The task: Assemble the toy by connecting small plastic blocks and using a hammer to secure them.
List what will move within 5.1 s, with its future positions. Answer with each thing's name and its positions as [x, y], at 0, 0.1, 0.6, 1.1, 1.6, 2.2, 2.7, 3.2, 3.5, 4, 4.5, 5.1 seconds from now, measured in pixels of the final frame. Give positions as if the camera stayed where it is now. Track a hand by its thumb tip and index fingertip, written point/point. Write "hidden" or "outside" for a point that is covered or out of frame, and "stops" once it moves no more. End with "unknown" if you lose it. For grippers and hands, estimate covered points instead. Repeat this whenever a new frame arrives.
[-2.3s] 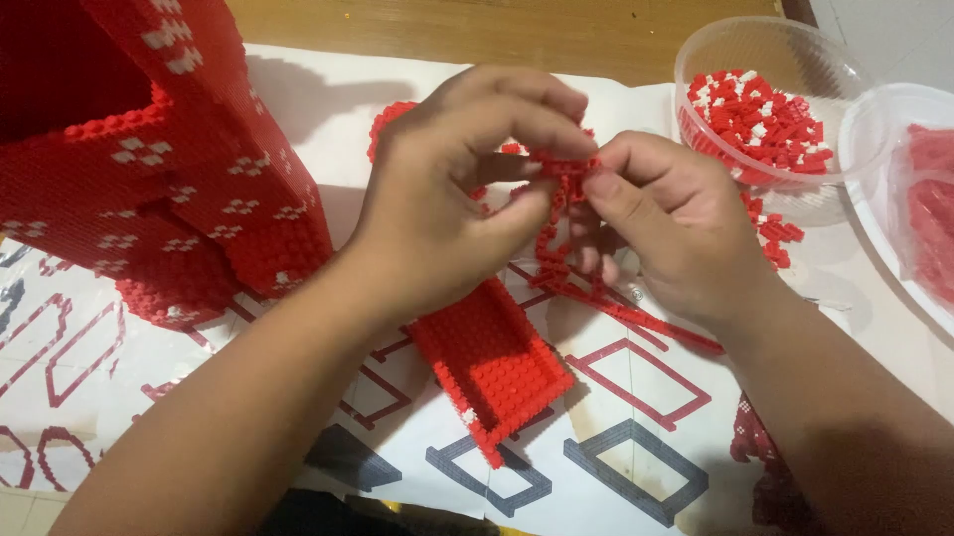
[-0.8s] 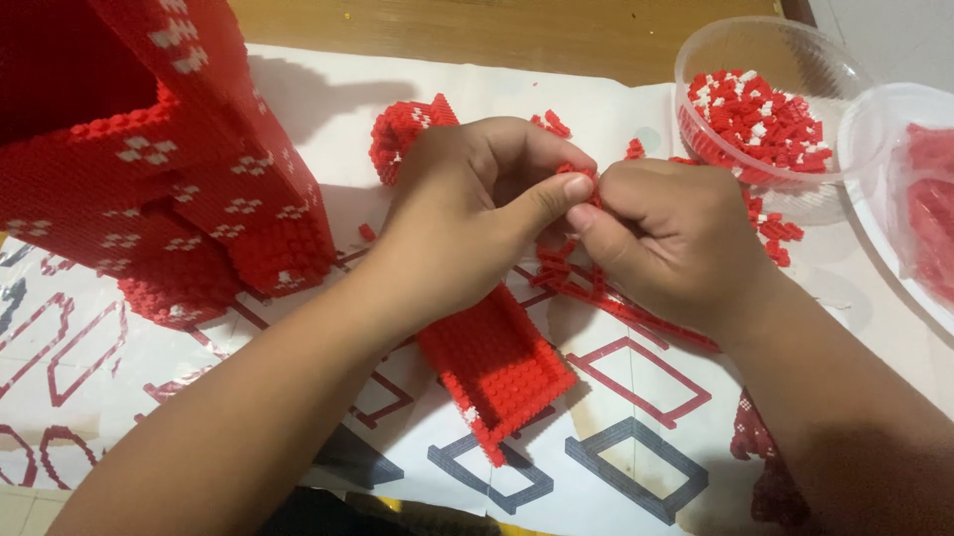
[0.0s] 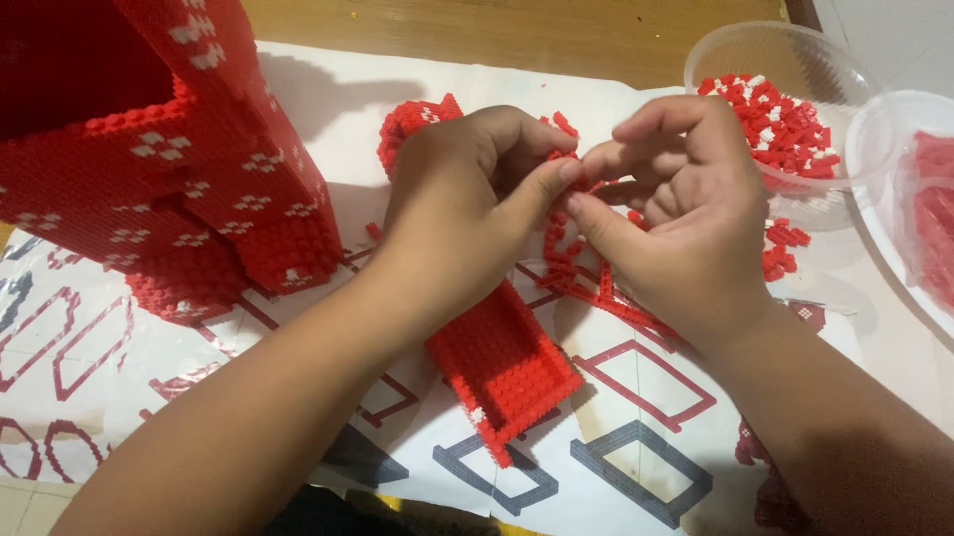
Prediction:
small red joined block piece: [572, 167] [572, 168] [579, 166] [566, 163] [534, 130] [568, 176] [563, 168] [527, 131] [529, 126] [573, 180] [585, 185] [529, 135]
left hand: [573, 166]/[568, 166] [575, 170]/[571, 175] [567, 166]/[574, 172] [557, 169]/[559, 168] [526, 128]/[535, 103] [556, 187]/[577, 149] [545, 162]/[560, 148] [524, 143]/[533, 138] [533, 130]/[536, 123] [558, 173]/[563, 180] [573, 172]/[574, 182] [526, 137]/[522, 141]
right hand: [574, 196]/[628, 143] [567, 194]/[628, 141] [575, 187]/[649, 178] [561, 185]/[559, 179] [564, 201]/[566, 202] [576, 196]/[575, 221] [566, 210]/[579, 240] [548, 261]/[540, 284] [566, 236]/[603, 250] [564, 208]/[582, 246] [571, 210]/[598, 261] [554, 258]/[546, 282]

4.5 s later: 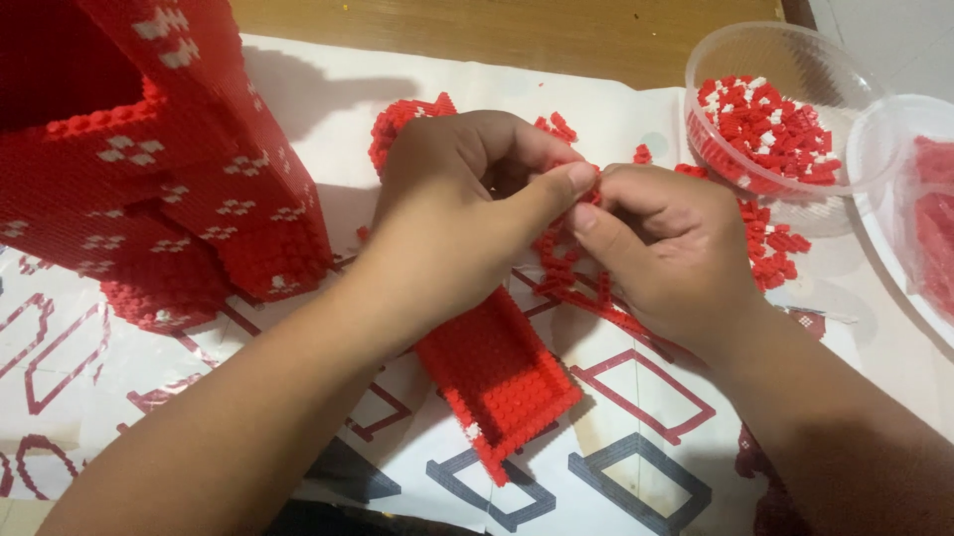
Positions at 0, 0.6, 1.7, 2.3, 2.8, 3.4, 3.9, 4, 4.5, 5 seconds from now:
small red joined block piece: [593, 183] [535, 131] [584, 178] [541, 147] [583, 171] [577, 183] [572, 167] [573, 169] [579, 168] [607, 168]
left hand: [582, 170]/[582, 181] [532, 133]/[528, 138] [574, 170]/[565, 198] [518, 142]/[558, 125] [569, 177]/[581, 149] [571, 190]/[581, 181] [552, 158]/[553, 192] [555, 157]/[556, 190] [577, 176]/[570, 185] [605, 190]/[591, 175]
right hand: [578, 209]/[605, 261] [563, 258]/[553, 282] [574, 211]/[578, 253] [554, 240]/[607, 253] [585, 184]/[582, 205] [569, 199]/[559, 207] [573, 178]/[579, 172] [577, 183]/[574, 175] [578, 178]/[575, 157] [614, 173]/[608, 141]

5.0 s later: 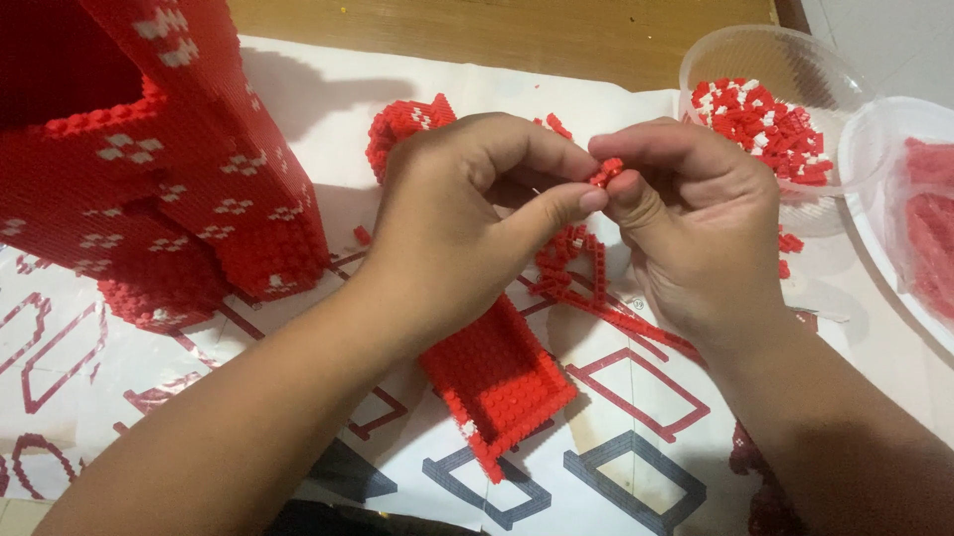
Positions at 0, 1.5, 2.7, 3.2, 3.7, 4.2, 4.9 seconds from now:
red rectangular block tray: [484, 365] [484, 365] [484, 365] [506, 412] [566, 438] [670, 420] [657, 400]
small red joined block piece: [605, 173] [632, 191] [650, 133] [634, 131] hidden hidden hidden
left hand: [602, 195]/[589, 180] [616, 221]/[609, 201] [554, 254]/[547, 263] [584, 448]/[491, 407] [484, 435]/[502, 446] [596, 385]/[583, 388] [588, 457]/[602, 400]
right hand: [612, 178]/[605, 146] [619, 190]/[648, 186] [661, 112]/[642, 121] [650, 99]/[612, 121] [724, 32]/[729, 80] [658, 433]/[647, 422] [632, 436]/[616, 452]

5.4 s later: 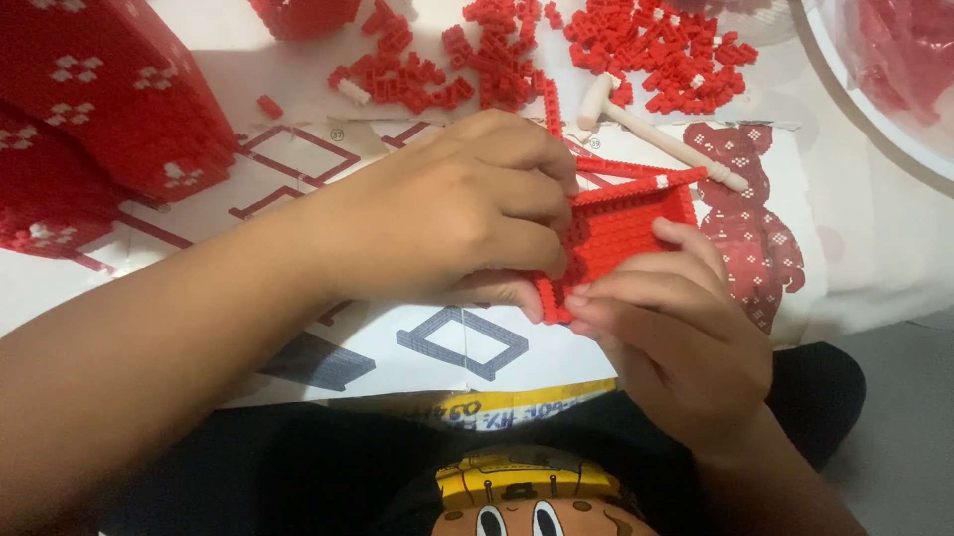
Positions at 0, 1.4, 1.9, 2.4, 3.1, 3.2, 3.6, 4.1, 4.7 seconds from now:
red rectangular block tray: [619, 243] [662, 230] [503, 289] [483, 200] [496, 205] [495, 202] [495, 187] [500, 182] [500, 181]
small wooden hammer: [659, 138] [659, 138] [659, 138] [659, 138] [730, 131] [733, 147] [698, 234] [568, 298] [572, 292]
left hand: [545, 324]/[555, 264] [484, 271]/[513, 231] [412, 358]/[499, 289] [421, 306]/[559, 158] [459, 245]/[535, 117] [457, 242]/[532, 104] [479, 234]/[513, 72] [498, 240]/[519, 84] [499, 268]/[516, 82]
right hand: [597, 304]/[580, 324] [636, 311]/[802, 140] [564, 337]/[572, 282] [576, 246]/[560, 175] [772, 176]/[793, 158] [786, 179]/[814, 162] [734, 288]/[724, 292] [628, 349]/[610, 310] [642, 334]/[624, 306]

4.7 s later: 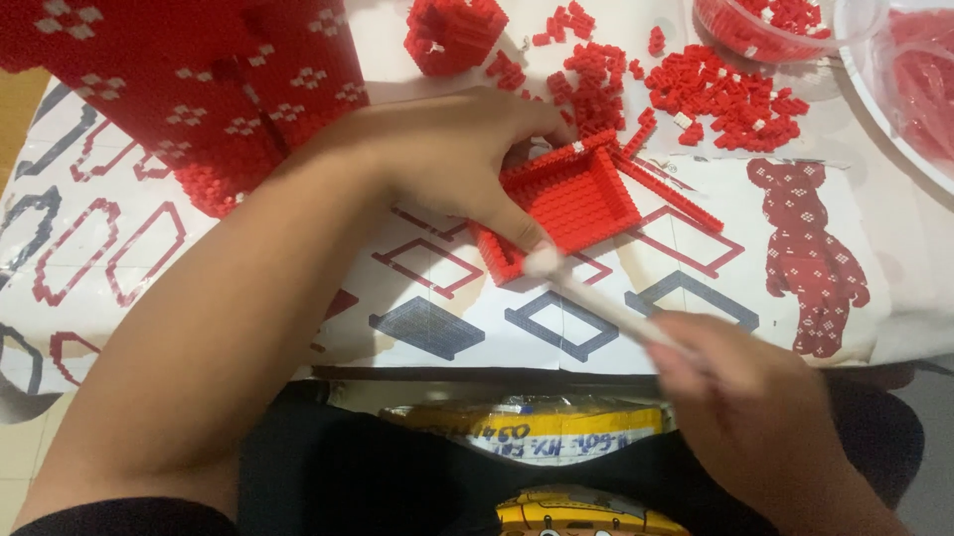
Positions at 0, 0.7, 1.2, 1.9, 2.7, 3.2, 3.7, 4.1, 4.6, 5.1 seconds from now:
red rectangular block tray: [556, 207] [558, 210] [560, 212] [566, 212] [567, 217] [569, 224] [567, 226] stops
small wooden hammer: [608, 308] [772, 322] [713, 286] [691, 312] [741, 199] [745, 199] stops
small red block: hidden hidden hidden hidden hidden hidden [608, 85] [590, 263] [561, 261] [553, 273]
left hand: [551, 277]/[565, 138] [547, 226]/[563, 152] [558, 226]/[565, 165] [497, 279]/[570, 159] [506, 278]/[575, 176] [514, 290]/[564, 192] [504, 288]/[563, 202] [498, 282]/[560, 220] [500, 278]/[556, 229] [494, 279]/[547, 227]
right hand: [669, 354]/[652, 331] [763, 354]/[744, 341] [748, 339]/[729, 315] [721, 358]/[691, 331] [791, 238]/[793, 216] [669, 132]/[673, 103] [628, 83]/[606, 88] [598, 279]/[590, 248] [566, 269]/[555, 251] [564, 273]/[550, 273]

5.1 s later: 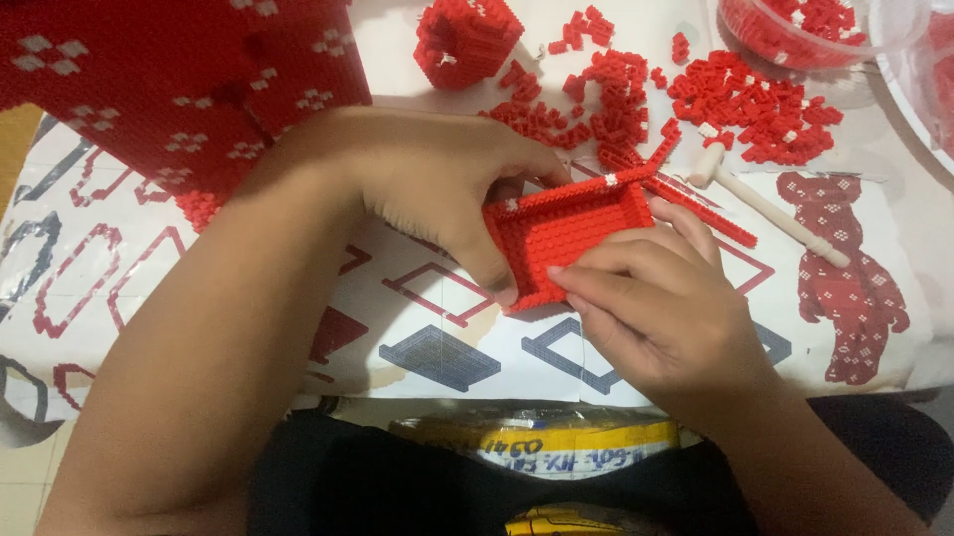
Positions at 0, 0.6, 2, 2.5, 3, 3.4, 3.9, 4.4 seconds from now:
small wooden hammer: [766, 208] [766, 208] [766, 208] [766, 208] [763, 209] [887, 188] [768, 321] [632, 330]
left hand: [502, 296]/[558, 239] [507, 307]/[567, 238] [506, 306]/[560, 238] [504, 303]/[559, 238] [519, 307]/[569, 222] [515, 309]/[565, 219] [514, 306]/[567, 213] [518, 310]/[567, 207]
right hand: [575, 288]/[561, 288] [572, 304]/[567, 294] [575, 298]/[560, 291] [581, 348]/[564, 287] [795, 243]/[800, 213] [901, 251]/[923, 232] [791, 348]/[774, 317] [686, 374]/[673, 337]

